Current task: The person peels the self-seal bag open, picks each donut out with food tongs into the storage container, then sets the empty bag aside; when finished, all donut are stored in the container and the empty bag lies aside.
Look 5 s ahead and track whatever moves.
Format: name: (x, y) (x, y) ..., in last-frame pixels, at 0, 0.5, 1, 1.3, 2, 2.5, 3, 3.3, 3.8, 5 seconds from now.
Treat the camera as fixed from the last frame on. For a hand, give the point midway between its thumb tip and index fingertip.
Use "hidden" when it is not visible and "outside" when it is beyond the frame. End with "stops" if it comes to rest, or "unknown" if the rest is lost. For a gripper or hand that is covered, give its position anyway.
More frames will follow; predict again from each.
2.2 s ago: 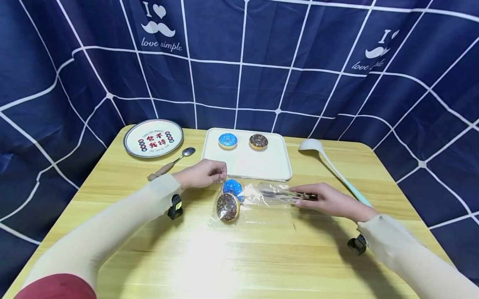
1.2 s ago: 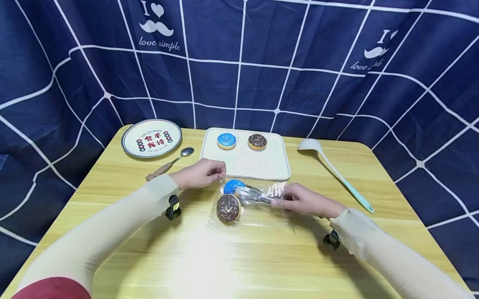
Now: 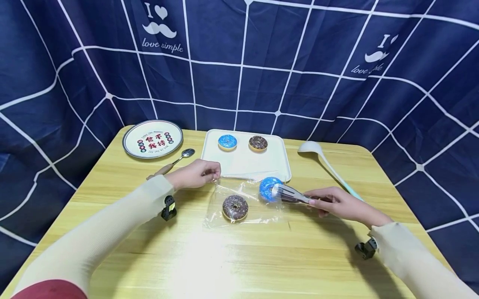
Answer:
metal food tongs: (302, 198) (332, 191) (308, 165) (276, 161) (252, 164) (253, 164) (261, 162) (269, 159) (301, 164) (308, 206)
blue frosted donut: (271, 189) (300, 178) (278, 154) (248, 153) (226, 159) stops
right hand: (315, 201) (343, 195) (318, 171) (288, 166) (264, 168) (265, 168) (271, 164) (279, 162) (313, 170) (320, 208)

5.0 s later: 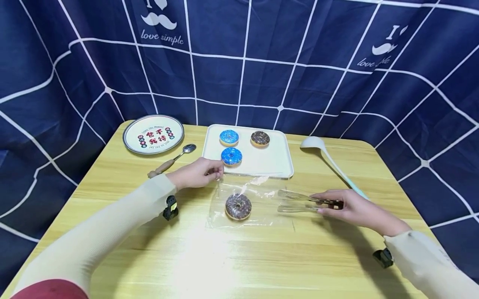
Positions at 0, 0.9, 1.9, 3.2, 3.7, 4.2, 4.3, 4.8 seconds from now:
metal food tongs: (311, 203) (291, 202) (273, 202) (295, 197) (333, 189) (323, 168) (316, 165) (295, 162)
chocolate sprinkled donut: (238, 207) (238, 207) (233, 207) (253, 198) (288, 183) (284, 159) (279, 156) (264, 155)
clear self-seal plastic bag: (249, 201) (250, 201) (247, 201) (241, 201) stops
right hand: (323, 205) (303, 204) (285, 204) (307, 199) (348, 191) (337, 172) (330, 168) (309, 167)

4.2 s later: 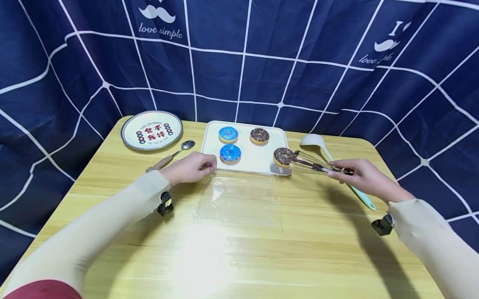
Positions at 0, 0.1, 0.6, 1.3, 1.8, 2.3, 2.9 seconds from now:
metal food tongs: (323, 166) (316, 163) (294, 160) (293, 162) (311, 157) (320, 168) (318, 168)
chocolate sprinkled donut: (284, 157) (278, 154) (263, 153) stops
left hand: (220, 171) (220, 171) (220, 172) (223, 171) (226, 167) (235, 190) (230, 195)
right hand: (337, 170) (330, 167) (308, 165) (307, 166) (322, 164) (333, 176) (330, 177)

